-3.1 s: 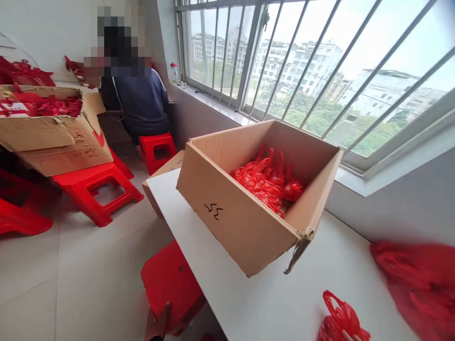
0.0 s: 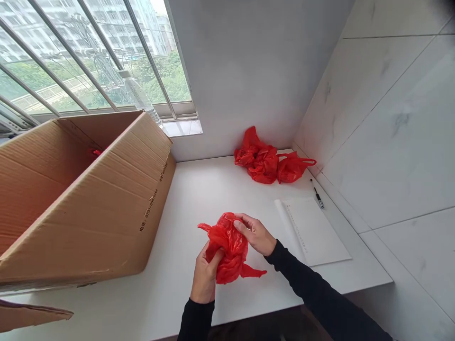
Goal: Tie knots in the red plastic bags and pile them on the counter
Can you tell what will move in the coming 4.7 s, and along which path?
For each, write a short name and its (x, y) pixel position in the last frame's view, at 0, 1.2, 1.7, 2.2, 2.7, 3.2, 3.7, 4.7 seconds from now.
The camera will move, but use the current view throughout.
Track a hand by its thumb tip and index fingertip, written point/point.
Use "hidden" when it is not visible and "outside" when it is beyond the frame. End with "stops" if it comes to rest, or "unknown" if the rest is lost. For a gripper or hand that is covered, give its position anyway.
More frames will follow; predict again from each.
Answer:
knotted red plastic bag: (228, 249) (220, 255) (216, 250) (217, 246) (217, 247) (218, 249) (217, 255) (220, 252)
left hand: (226, 246)/(225, 242) (222, 255)/(221, 252) (212, 247)/(215, 242) (225, 266)/(220, 251) (218, 260)/(218, 245) (219, 260)/(216, 249) (216, 257)/(219, 247) (203, 258)/(188, 250)
right hand: (234, 224)/(231, 227) (229, 246)/(226, 245) (229, 252)/(225, 247) (232, 244)/(228, 238) (229, 252)/(225, 246) (229, 251)/(225, 248) (228, 255)/(228, 255) (237, 249)/(231, 244)

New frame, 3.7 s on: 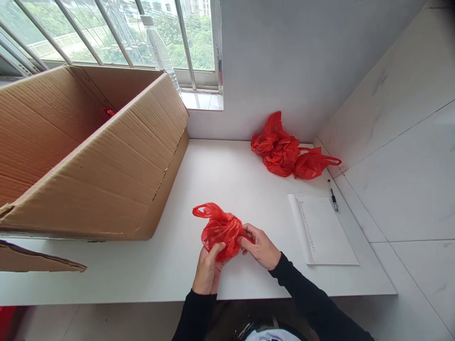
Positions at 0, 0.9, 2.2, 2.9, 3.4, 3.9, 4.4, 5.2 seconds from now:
knotted red plastic bag: (223, 235) (226, 233) hidden (71, 137) (107, 185) hidden hidden hidden
knotted red plastic bag: (268, 135) (268, 135) hidden hidden hidden (249, 137) (243, 154) (225, 235)
left hand: (226, 238)/(227, 228) (211, 236)/(194, 226) unknown
right hand: (237, 238)/(235, 237) (247, 233)/(240, 228) unknown

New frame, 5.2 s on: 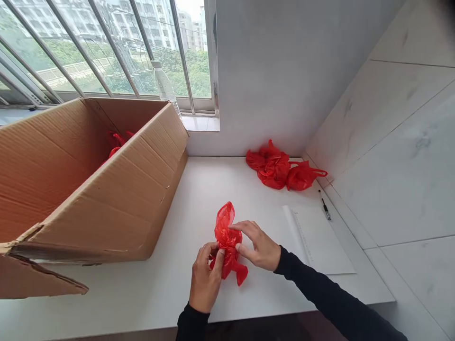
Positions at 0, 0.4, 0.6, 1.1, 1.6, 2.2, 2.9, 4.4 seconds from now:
knotted red plastic bag: (227, 249) (223, 247) (216, 245) (219, 257) (234, 261) (229, 261) (231, 258) (225, 261)
right hand: (239, 246)/(230, 231) (236, 237)/(231, 234) (236, 233)/(232, 225) (234, 239)/(224, 240) (239, 237)/(230, 237) (237, 239)/(230, 236) (235, 243)/(233, 236) (230, 251)/(227, 246)

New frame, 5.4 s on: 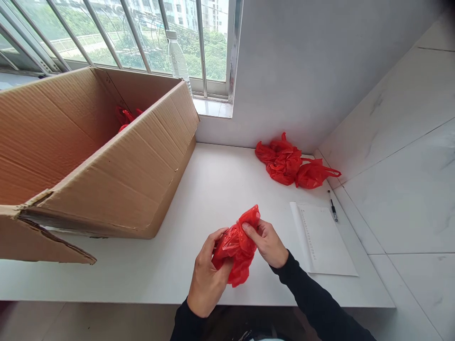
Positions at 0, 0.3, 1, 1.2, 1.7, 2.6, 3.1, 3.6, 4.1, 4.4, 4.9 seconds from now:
knotted red plastic bag: (235, 249) (230, 254) (219, 236) (219, 236) (224, 240) (223, 247) (222, 244) (228, 251) (226, 246) (228, 234) (226, 239)
left hand: (230, 254)/(229, 231) (227, 247)/(224, 231) (220, 240)/(219, 231) (215, 236)/(213, 224) (213, 234)/(218, 223) (212, 237)/(213, 229) (225, 244)/(218, 228) (238, 255)/(226, 234) (235, 241)/(232, 233) (223, 237)/(221, 223) (219, 236)/(220, 226)
right hand: (246, 224)/(239, 226) (238, 241)/(234, 227) (239, 238)/(231, 235) (240, 231)/(235, 232) (232, 240)/(230, 234) (235, 231)/(232, 229) (235, 230)/(236, 227) (240, 227)/(239, 239) (243, 229)/(235, 231) (236, 240)/(231, 224) (242, 233)/(231, 224)

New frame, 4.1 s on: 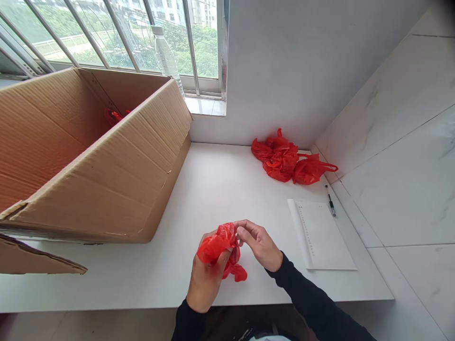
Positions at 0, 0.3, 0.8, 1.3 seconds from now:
knotted red plastic bag: (222, 249) (224, 237) (222, 242) (225, 236)
left hand: (231, 244)/(228, 235) (218, 240)/(216, 225) (215, 238)/(217, 228) (226, 243)/(225, 235)
right hand: (238, 231)/(231, 233) (232, 242)/(227, 226) (238, 235)/(227, 226) (237, 236)/(231, 236)

